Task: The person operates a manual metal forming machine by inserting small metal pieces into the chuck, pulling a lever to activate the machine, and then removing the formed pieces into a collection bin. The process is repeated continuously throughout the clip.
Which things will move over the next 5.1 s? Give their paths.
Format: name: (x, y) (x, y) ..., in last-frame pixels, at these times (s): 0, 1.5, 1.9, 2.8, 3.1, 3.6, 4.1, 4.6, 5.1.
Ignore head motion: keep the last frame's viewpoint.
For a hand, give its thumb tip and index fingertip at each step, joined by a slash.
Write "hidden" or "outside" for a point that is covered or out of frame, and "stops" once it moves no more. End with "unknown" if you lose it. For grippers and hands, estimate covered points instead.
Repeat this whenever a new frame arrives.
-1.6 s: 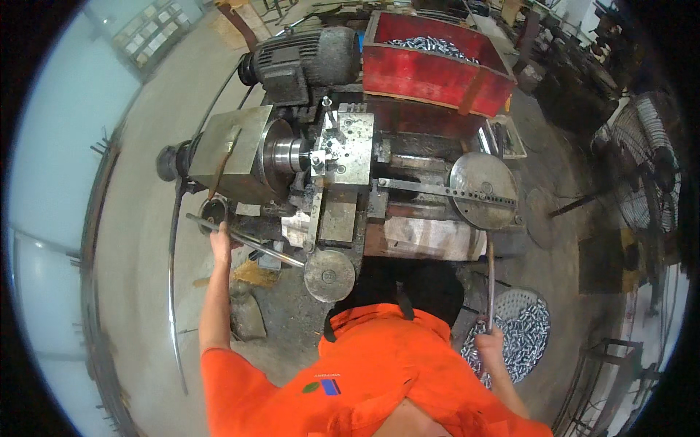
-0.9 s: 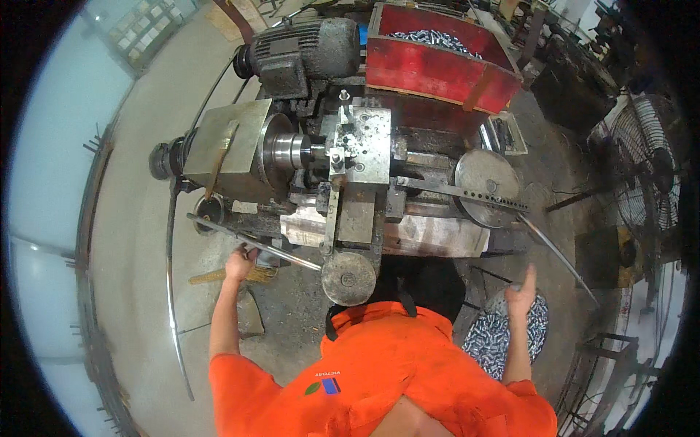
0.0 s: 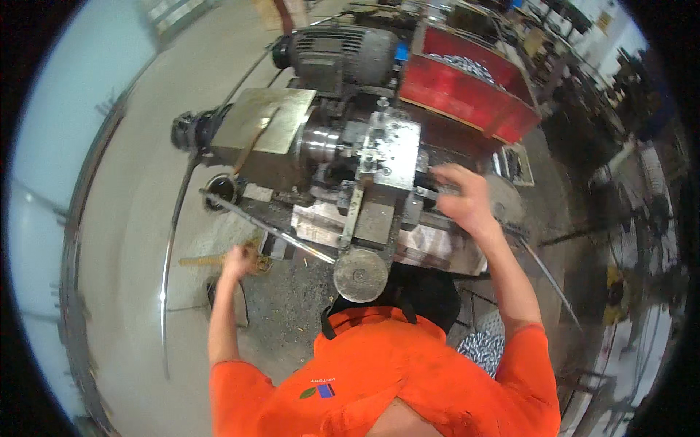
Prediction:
long steel chuck clamping lever: (166, 262) (166, 262) (166, 262) (166, 262) (166, 262) (166, 262) (166, 262) (193, 282) (157, 248)
small shiny metal piece: hidden hidden hidden (487, 309) (414, 243) (386, 232) hidden hidden hidden
left hand: (254, 254)/(247, 248) (308, 218)/(305, 217) (300, 212)/(296, 212) (312, 214)/(313, 206) (402, 229)/(399, 243) (389, 240)/(379, 245) (307, 238)/(306, 220) (201, 297)/(194, 294) (152, 271)/(150, 268)
right hand: (443, 198)/(437, 172) (526, 288)/(525, 278) (476, 346)/(478, 338) (488, 315)/(489, 309) (435, 279)/(426, 258) (400, 271)/(386, 252) (374, 217)/(354, 205) (350, 160)/(344, 155) (358, 160)/(351, 158)

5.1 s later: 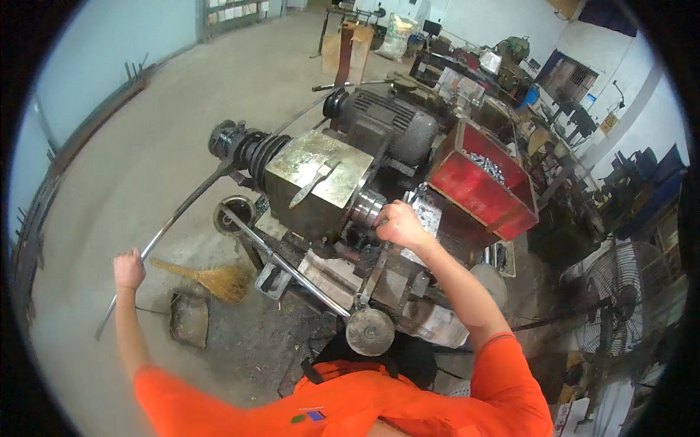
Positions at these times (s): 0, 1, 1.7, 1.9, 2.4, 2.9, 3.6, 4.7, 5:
steel carriage feed lever: hidden (513, 357) (464, 371) (464, 369) (513, 356) (517, 356) (528, 358) stops
long steel chuck clamping lever: (152, 243) (170, 262) (170, 262) (170, 262) (170, 262) (170, 262) (170, 262) (198, 273) (241, 263)
sliding steel tool block: (424, 222) (424, 222) (401, 224) (395, 222) (410, 228) (416, 227) stops
left hand: (136, 262)/(135, 258) (240, 270)/(236, 261) (253, 238)/(251, 237) (255, 236)/(253, 238) (260, 235)/(261, 240) (258, 279)/(246, 275) (260, 299)/(256, 293) (204, 283)/(186, 275) (300, 272)/(298, 254)
right hand: (384, 229)/(377, 225) (506, 368)/(519, 354) (448, 404)/(448, 396) (449, 403)/(447, 395) (515, 363)/(525, 353) (511, 360)/(521, 351) (494, 345)/(510, 326) (467, 199)/(471, 175) (485, 270)/(485, 249)

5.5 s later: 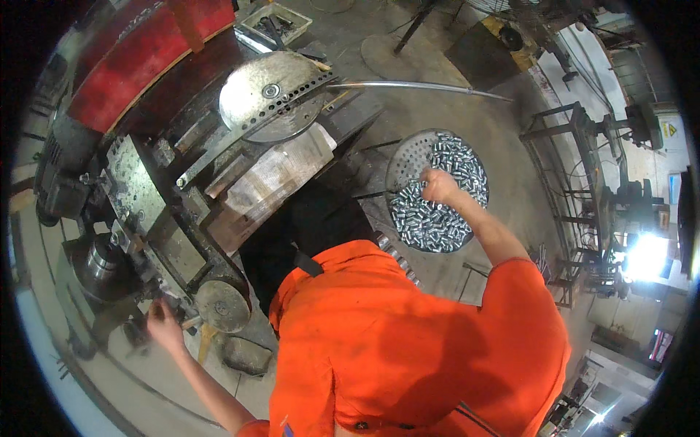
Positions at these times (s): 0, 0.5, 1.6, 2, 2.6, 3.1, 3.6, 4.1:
long steel chuck clamping lever: (142, 379) (142, 379) (142, 379) (142, 379) (194, 407) (189, 400) (173, 416) (173, 412)
small shiny metal piece: hidden hidden (215, 267) (184, 278) (122, 227) (120, 230) (117, 233) (114, 237)
left hand: (161, 301)/(160, 301) (158, 302)/(158, 302) (204, 268)/(220, 265) (182, 280)/(192, 278) (209, 414)/(205, 414) (210, 405)/(212, 409) (189, 423)/(190, 426) (182, 405)/(180, 411)
right hand: (426, 190)/(421, 180) (416, 186)/(417, 176) (261, 276)/(220, 276) (223, 288)/(195, 290) (135, 227)/(128, 225) (133, 234)/(124, 229) (126, 236)/(121, 233) (131, 220)/(111, 219)

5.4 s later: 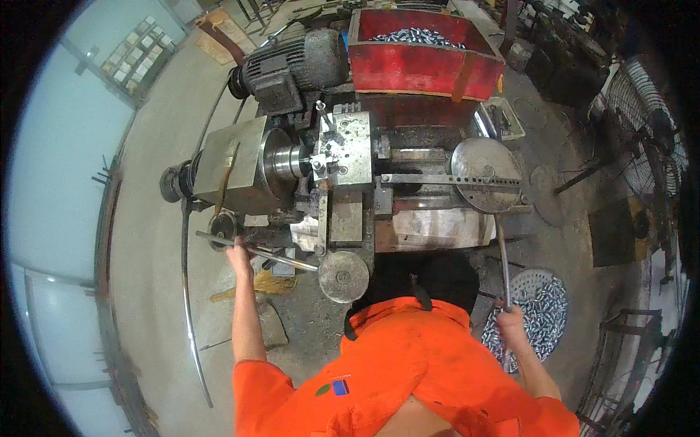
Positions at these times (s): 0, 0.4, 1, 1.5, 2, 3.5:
steel carriage feed lever: (505, 273) (508, 271) (562, 234) (570, 239) stops
left hand: (239, 235)/(242, 235) (237, 235)/(242, 236) (261, 255)/(255, 258) (283, 266)/(273, 264) (234, 258)/(230, 253) (291, 231)/(289, 234)
right hand: (498, 318)/(494, 307) (505, 315)/(505, 303) (540, 259)/(560, 235) (513, 270)/(517, 251) (359, 178)/(350, 156) (545, 274)/(547, 261)

